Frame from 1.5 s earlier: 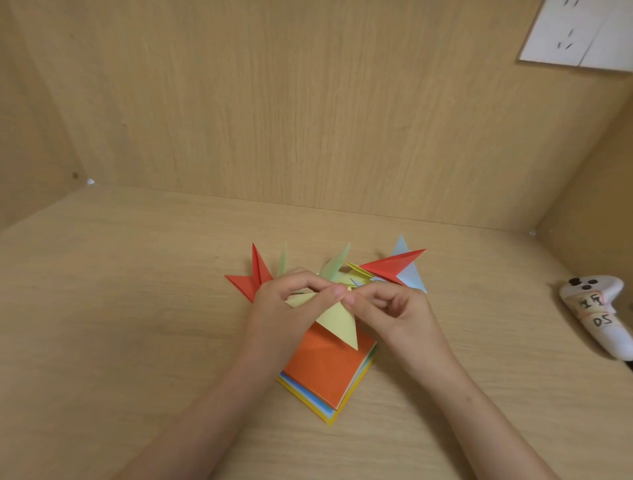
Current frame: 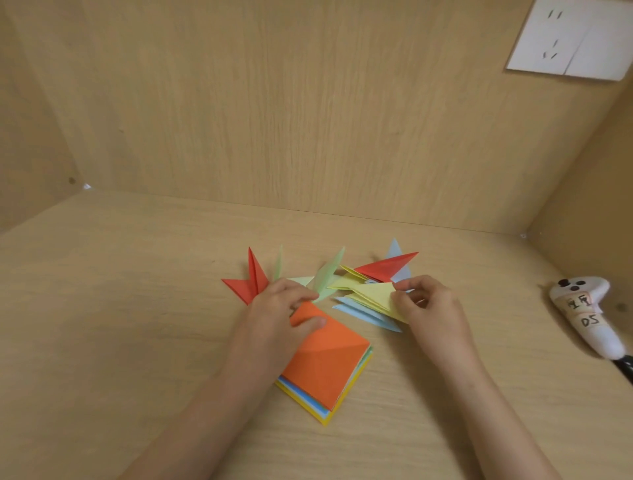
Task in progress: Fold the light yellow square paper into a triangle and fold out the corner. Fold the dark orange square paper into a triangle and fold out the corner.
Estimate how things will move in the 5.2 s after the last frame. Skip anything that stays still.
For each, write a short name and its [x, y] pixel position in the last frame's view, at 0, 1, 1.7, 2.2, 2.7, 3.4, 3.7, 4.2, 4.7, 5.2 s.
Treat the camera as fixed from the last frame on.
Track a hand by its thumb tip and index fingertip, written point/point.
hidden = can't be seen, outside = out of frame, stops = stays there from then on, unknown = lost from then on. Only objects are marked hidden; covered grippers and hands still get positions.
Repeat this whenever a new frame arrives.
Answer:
light yellow paper: [379, 299] hidden [381, 284] stops
dark orange paper: [322, 354] [324, 326] [337, 274] [339, 283] [355, 264] [342, 282] [328, 299] [332, 289] stops
left hand: [326, 318]/[323, 293] [314, 274]/[308, 245] [318, 272]/[319, 278] [321, 283]/[327, 274] [325, 290]/[322, 280] [331, 292]/[312, 249] [323, 285]/[320, 269] [323, 280]/[314, 276] [321, 277]/[312, 278] [318, 274]/[310, 281]
right hand: [398, 290]/[394, 287] [336, 313]/[339, 284] [375, 272]/[366, 279] [372, 283]/[363, 270] [378, 280]/[373, 280] [362, 290]/[368, 274] [351, 297]/[360, 272] [340, 299]/[338, 313] [343, 295]/[338, 310] [341, 290]/[337, 309]

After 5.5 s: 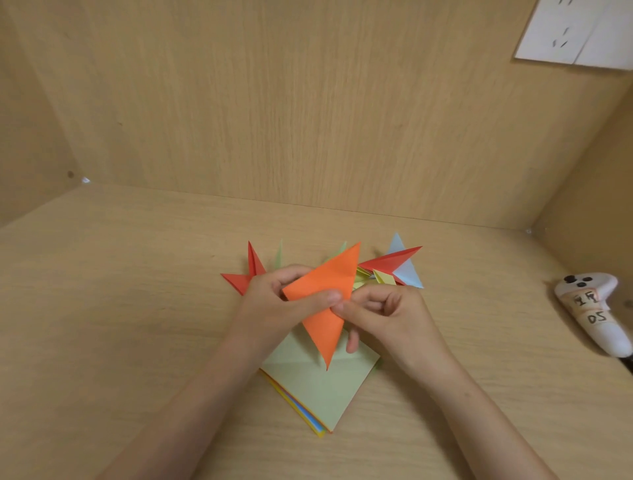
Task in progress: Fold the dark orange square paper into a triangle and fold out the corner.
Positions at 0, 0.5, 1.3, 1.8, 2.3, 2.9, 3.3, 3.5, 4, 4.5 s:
dark orange paper: [328, 293] [309, 283] [305, 280] [332, 288] [340, 293] [332, 288] [333, 290] [331, 295] [336, 274] [342, 286]
left hand: [339, 296]/[335, 284] [321, 270]/[313, 252] [312, 266]/[298, 233] [356, 312]/[330, 254] [359, 332]/[346, 266] [348, 313]/[340, 277] [354, 299]/[349, 287] [324, 276]/[340, 284] [324, 277]/[344, 285] [317, 264]/[337, 260]
right hand: [333, 300]/[341, 319] [323, 312]/[324, 328] [346, 297]/[346, 302] [348, 295]/[356, 303] [367, 278]/[373, 293] [382, 259]/[380, 272] [347, 292]/[362, 265] [353, 287]/[343, 283] [343, 298]/[343, 290] [357, 290]/[357, 274]

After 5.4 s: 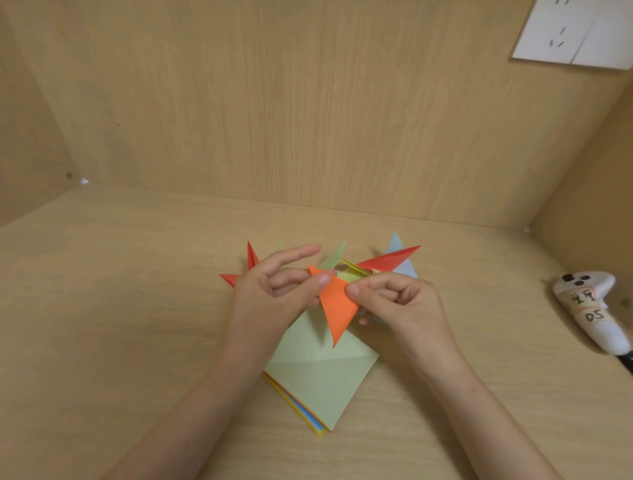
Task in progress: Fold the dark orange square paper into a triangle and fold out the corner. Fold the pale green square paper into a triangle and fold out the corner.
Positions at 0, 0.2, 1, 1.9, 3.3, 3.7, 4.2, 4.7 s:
dark orange paper: [337, 301] [336, 305] [332, 306] [326, 312] [395, 286] [386, 327] stops
pale green paper: [320, 366] [320, 366] [320, 366] [320, 366] [325, 368] [323, 353] [330, 314] [341, 279]
left hand: [328, 277]/[321, 247] [332, 281]/[327, 264] [335, 288]/[336, 286] [332, 280]/[336, 285] [332, 334]/[329, 296] [324, 308]/[322, 286] [313, 262]/[312, 253] [318, 273]/[326, 263]
right hand: [347, 290]/[348, 296] [345, 291]/[346, 297] [344, 296]/[341, 295] [333, 302]/[330, 313] [416, 280]/[403, 269] [430, 271]/[420, 255] [340, 295]/[344, 290] [378, 270]/[370, 244]

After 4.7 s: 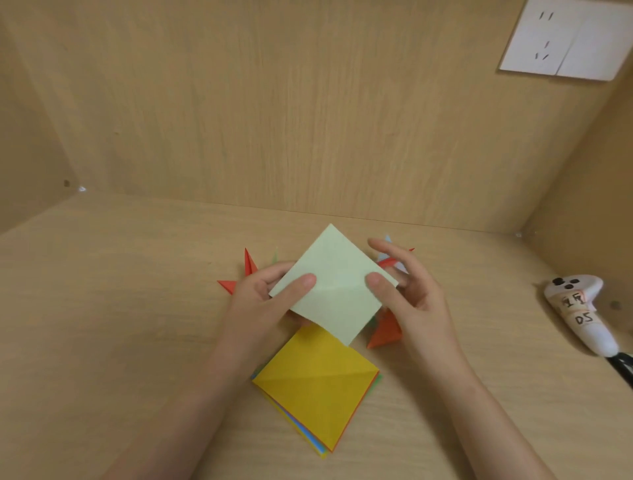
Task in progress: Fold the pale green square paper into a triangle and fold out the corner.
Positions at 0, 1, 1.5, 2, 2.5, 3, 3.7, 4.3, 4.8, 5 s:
pale green paper: [335, 285] [339, 290] [319, 286] [338, 272] [335, 293] [333, 304] [333, 303] [338, 302] [334, 305] [333, 310]
left hand: [314, 279]/[321, 269] [340, 301]/[338, 287] [314, 280]/[307, 270] [317, 286]/[332, 279] [313, 267]/[327, 259] [322, 282]/[321, 272] [322, 280]/[320, 277] [325, 281]/[321, 280] [329, 285]/[328, 286] [333, 289]/[335, 290]
right hand: [372, 276]/[364, 250] [349, 295]/[364, 270] [356, 295]/[336, 272] [345, 297]/[344, 293] [349, 296]/[348, 278] [344, 294]/[344, 297] [345, 294]/[342, 296] [350, 291]/[347, 291] [338, 296]/[340, 298] [337, 302]/[338, 308]

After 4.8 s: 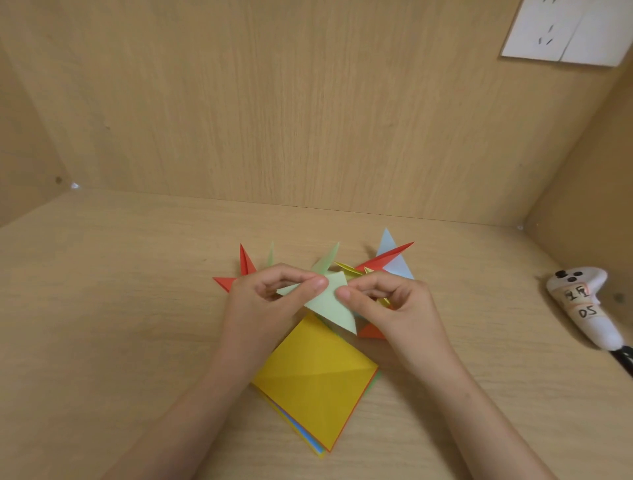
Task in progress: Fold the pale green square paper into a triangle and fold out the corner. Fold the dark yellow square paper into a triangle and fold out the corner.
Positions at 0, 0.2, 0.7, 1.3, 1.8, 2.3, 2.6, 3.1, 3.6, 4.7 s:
pale green paper: [331, 302] [330, 306] [315, 308] [310, 298] [314, 300] [331, 306] [411, 263] [410, 291] [411, 268] [411, 268]
dark yellow paper: [316, 378] [316, 378] [316, 378] [316, 378] [316, 378] [316, 378] [319, 379] [318, 360] [328, 322] [324, 281]
left hand: [325, 281]/[325, 282] [330, 285]/[332, 286] [331, 279]/[327, 279] [309, 268]/[313, 278] [313, 267]/[316, 274] [336, 281]/[340, 281] [340, 321]/[333, 299] [323, 322]/[320, 283] [311, 272]/[308, 241] [304, 269]/[317, 261]
right hand: [335, 292]/[337, 294] [334, 298]/[335, 304] [323, 302]/[336, 321] [329, 299]/[368, 325] [328, 299]/[348, 313] [338, 295]/[339, 278] [433, 261]/[426, 248] [424, 264]/[411, 266] [351, 289]/[350, 264] [341, 310]/[343, 300]

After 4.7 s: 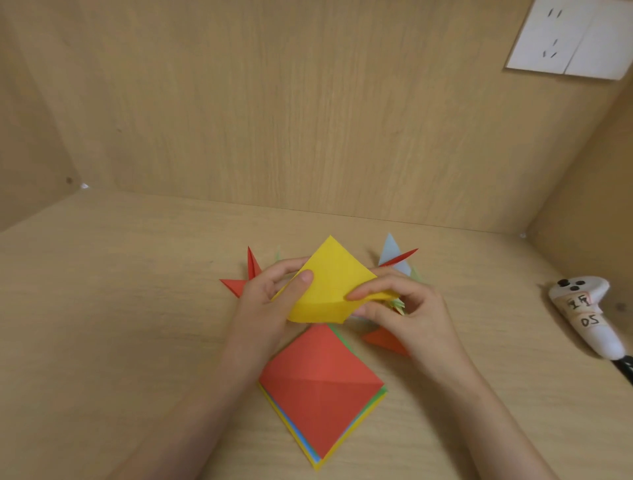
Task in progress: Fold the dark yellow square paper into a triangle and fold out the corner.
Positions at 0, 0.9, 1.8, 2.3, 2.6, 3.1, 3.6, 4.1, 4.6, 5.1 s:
dark yellow paper: [331, 285] [334, 303] [343, 271] [350, 281] [338, 304] [349, 302] [352, 307] [353, 308] [346, 317] [329, 314]
left hand: [311, 272]/[324, 266] [334, 294]/[332, 288] [329, 288]/[340, 278] [326, 285]/[340, 284] [331, 288]/[328, 258] [333, 287]/[325, 277] [340, 294]/[338, 288] [336, 293]/[337, 289] [349, 296]/[345, 301] [347, 293]/[348, 298]
right hand: [347, 314]/[349, 304] [341, 304]/[354, 280] [349, 298]/[343, 290] [369, 284]/[369, 274] [347, 297]/[346, 283] [350, 295]/[352, 294] [359, 291]/[357, 294] [358, 283]/[353, 294] [342, 293]/[345, 307] [336, 307]/[335, 316]

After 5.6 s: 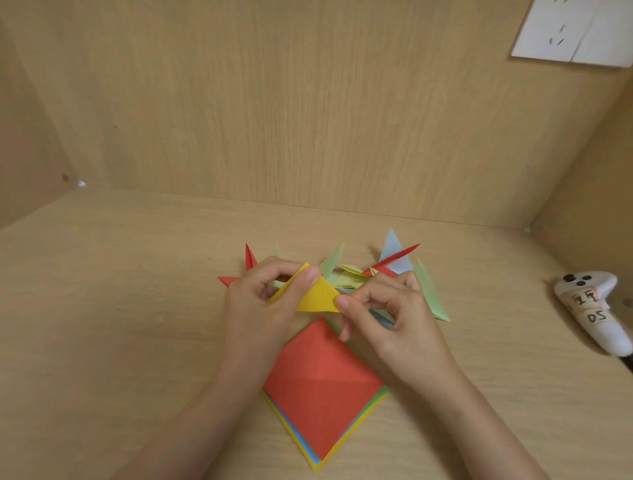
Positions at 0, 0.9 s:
dark yellow paper: [315, 294] [340, 296]
left hand: [315, 269]/[318, 278] [332, 282]/[335, 282]
right hand: [335, 296]/[343, 326] [343, 291]/[355, 295]

